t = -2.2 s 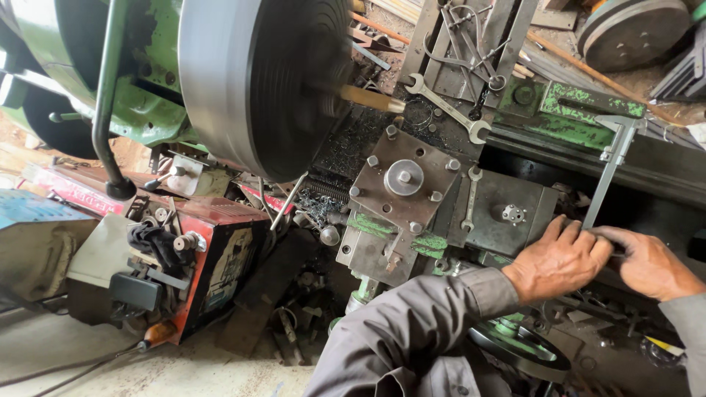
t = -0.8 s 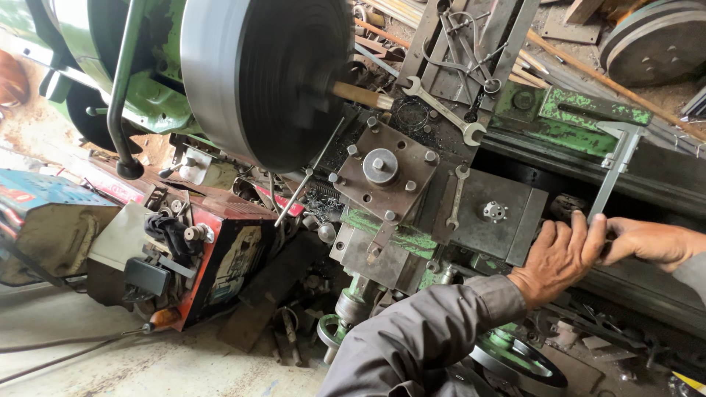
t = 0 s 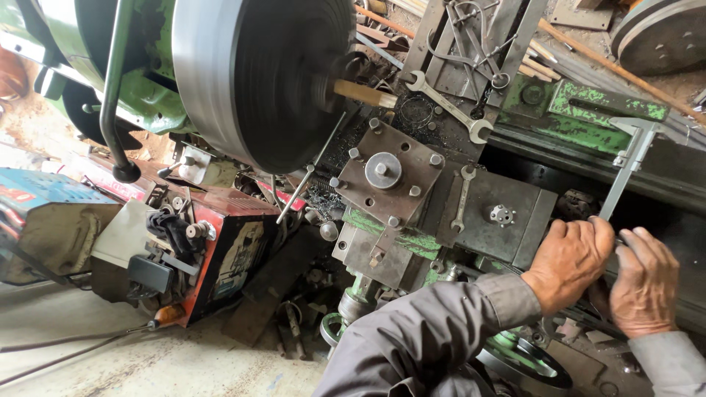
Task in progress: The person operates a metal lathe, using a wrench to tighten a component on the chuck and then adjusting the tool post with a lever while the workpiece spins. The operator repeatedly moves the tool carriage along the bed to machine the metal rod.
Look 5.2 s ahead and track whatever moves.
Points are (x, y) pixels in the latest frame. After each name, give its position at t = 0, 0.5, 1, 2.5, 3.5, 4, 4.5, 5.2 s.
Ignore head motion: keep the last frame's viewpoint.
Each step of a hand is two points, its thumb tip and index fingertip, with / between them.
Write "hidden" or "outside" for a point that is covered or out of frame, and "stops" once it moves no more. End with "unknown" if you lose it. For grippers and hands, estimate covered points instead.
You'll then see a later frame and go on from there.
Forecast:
metal ball crank handle: (610, 259) hidden hidden hidden hidden (607, 256) (608, 261) (603, 275)
left hand: (594, 250)/(595, 217) (588, 268)/(586, 227) (607, 283)/(583, 229) (582, 278)/(609, 230) (587, 271)/(608, 233) (587, 263)/(601, 224) (582, 262)/(595, 220) (587, 263)/(586, 224)
right hand: (613, 258)/(618, 241) (592, 255)/(609, 230) (572, 251)/(598, 228) (574, 253)/(585, 250) (594, 252)/(589, 246) (599, 253)/(580, 245) (605, 254)/(593, 238) (589, 273)/(598, 237)

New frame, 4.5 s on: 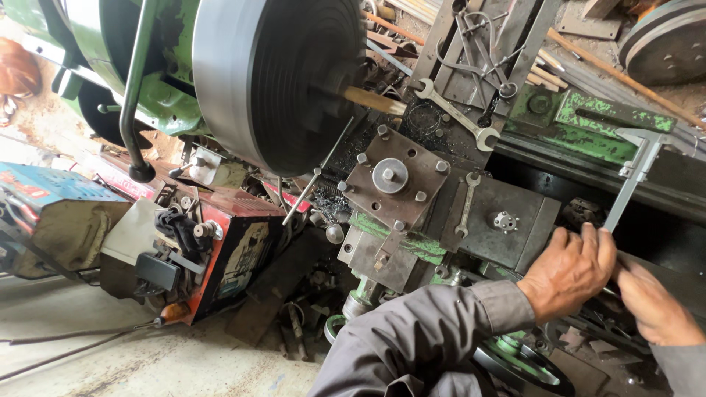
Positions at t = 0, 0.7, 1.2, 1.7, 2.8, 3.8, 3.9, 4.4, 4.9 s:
metal ball crank handle: (612, 270) (608, 284) (610, 274) (609, 259) (615, 253) hidden hidden hidden hidden
left hand: (586, 270)/(599, 229) (592, 272)/(591, 232) (590, 268)/(594, 231) (578, 297)/(607, 262) (598, 263)/(609, 232) (590, 265)/(595, 227) (587, 270)/(591, 230) (594, 269)/(591, 231) (584, 288)/(610, 245)
right hand: (610, 263)/(598, 247) (593, 281)/(603, 245) (610, 285)/(606, 252) (620, 275)/(598, 249) (606, 267)/(595, 263) (591, 265)/(612, 238) (587, 263)/(607, 236) (578, 262)/(591, 229) (589, 263)/(590, 254)

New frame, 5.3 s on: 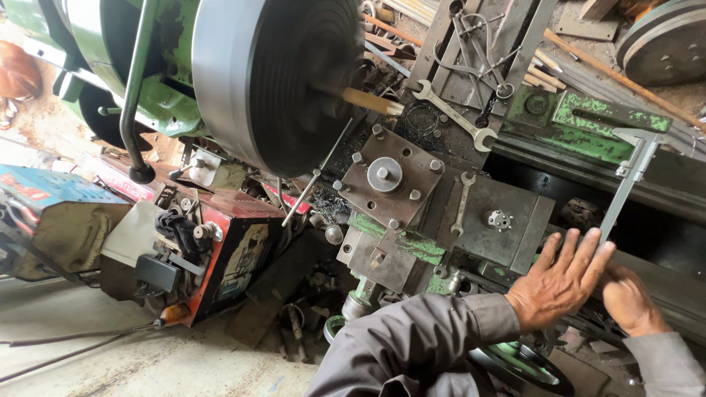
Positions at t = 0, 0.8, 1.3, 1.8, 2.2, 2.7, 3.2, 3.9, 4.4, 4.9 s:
metal ball crank handle: hidden (606, 266) (603, 276) (606, 281) (609, 274) (615, 257) (616, 250) (612, 242) hidden hidden
left hand: (586, 283)/(606, 242) (595, 260)/(597, 221) (583, 265)/(587, 220) (586, 270)/(586, 217) (584, 270)/(595, 228) (585, 274)/(610, 235) (592, 255)/(606, 225) (585, 264)/(589, 219) (588, 265)/(581, 225) (608, 282)/(589, 251)
right hand: (598, 264)/(583, 258) (607, 274)/(608, 259) (590, 283)/(602, 241) (592, 288)/(598, 245) (618, 278)/(604, 252) (614, 270)/(609, 262) (600, 266)/(598, 263) (617, 241)/(601, 219) (590, 258)/(603, 232) (569, 257)/(585, 233)

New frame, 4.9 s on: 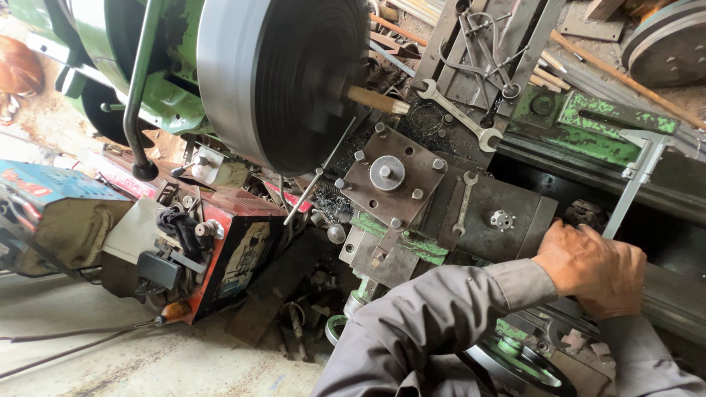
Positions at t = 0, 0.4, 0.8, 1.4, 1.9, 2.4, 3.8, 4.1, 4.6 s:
metal ball crank handle: hidden hidden hidden (606, 271) (608, 267) (608, 281) (615, 249) (612, 240) hidden
left hand: (612, 285)/(593, 253) (576, 274)/(589, 235) (583, 281)/(609, 239) (588, 273)/(600, 229) (589, 270)/(589, 224) (593, 283)/(585, 229) (594, 258)/(604, 223) (587, 261)/(591, 217) (600, 277)/(585, 252)
right hand: (573, 259)/(589, 235) (572, 265)/(591, 246) (587, 262)/(587, 258) (601, 265)/(586, 267) (608, 264)/(607, 247) (593, 291)/(599, 243) (602, 265)/(593, 257) (607, 248)/(583, 233) (577, 263)/(586, 232)

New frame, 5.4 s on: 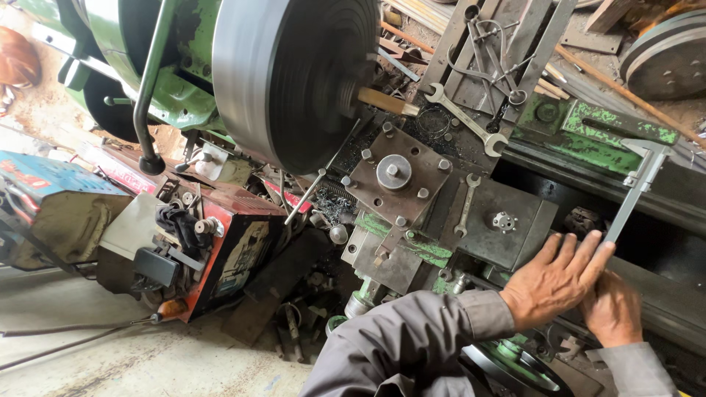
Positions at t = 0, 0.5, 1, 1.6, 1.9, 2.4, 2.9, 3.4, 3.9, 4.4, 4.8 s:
metal ball crank handle: hidden (607, 267) (604, 282) (612, 259) (611, 250) (600, 272) (591, 291) (583, 260) (583, 259) (583, 256) (584, 253)
left hand: (584, 280)/(608, 242) (584, 269)/(593, 230) (589, 286)/(583, 236) (586, 288)/(608, 243) (591, 275)/(604, 232) (597, 270)/(594, 229) (602, 250)/(616, 220) (538, 349)/(568, 333) (573, 314)/(600, 277) (558, 311)/(572, 283) (611, 257)/(606, 241)
right hand: (577, 276)/(587, 273) (593, 261)/(593, 249) (603, 300)/(605, 251) (608, 272)/(589, 263) (600, 263)/(584, 256) (581, 263)/(581, 236) (578, 292)/(586, 277) (608, 256)/(604, 252) (580, 283)/(575, 272) (599, 266)/(606, 258) (561, 289)/(568, 268)

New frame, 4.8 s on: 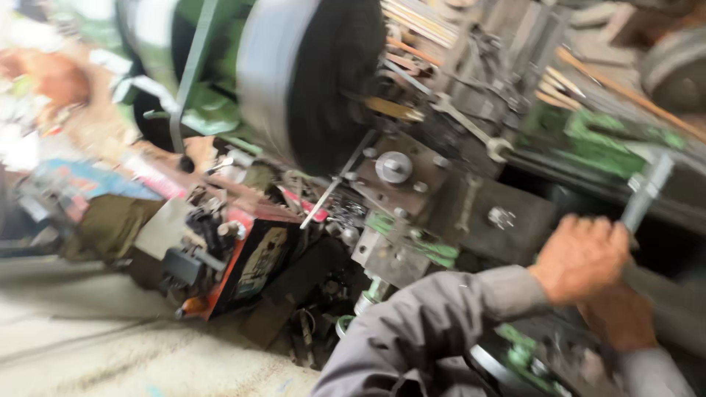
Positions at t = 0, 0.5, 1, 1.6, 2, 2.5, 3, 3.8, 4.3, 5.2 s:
metal ball crank handle: (596, 258) (599, 257) (602, 248) (605, 251) (606, 253) (608, 255) (613, 259) (605, 289) (602, 295) (614, 255)
left hand: (619, 258)/(613, 243) (572, 319)/(594, 292) (599, 300)/(599, 268) (618, 277)/(608, 256) (612, 272)/(605, 261) (576, 311)/(602, 281) (572, 318)/(596, 280) (624, 269)/(616, 267) (620, 265)/(619, 257) (621, 289)/(626, 277)
right hand: (575, 296)/(582, 275) (606, 270)/(610, 254) (606, 255)/(614, 251) (607, 291)/(615, 284) (591, 295)/(605, 290) (616, 264)/(614, 248) (601, 274)/(635, 255) (587, 281)/(617, 288) (585, 291)/(603, 289) (605, 264)/(591, 263)

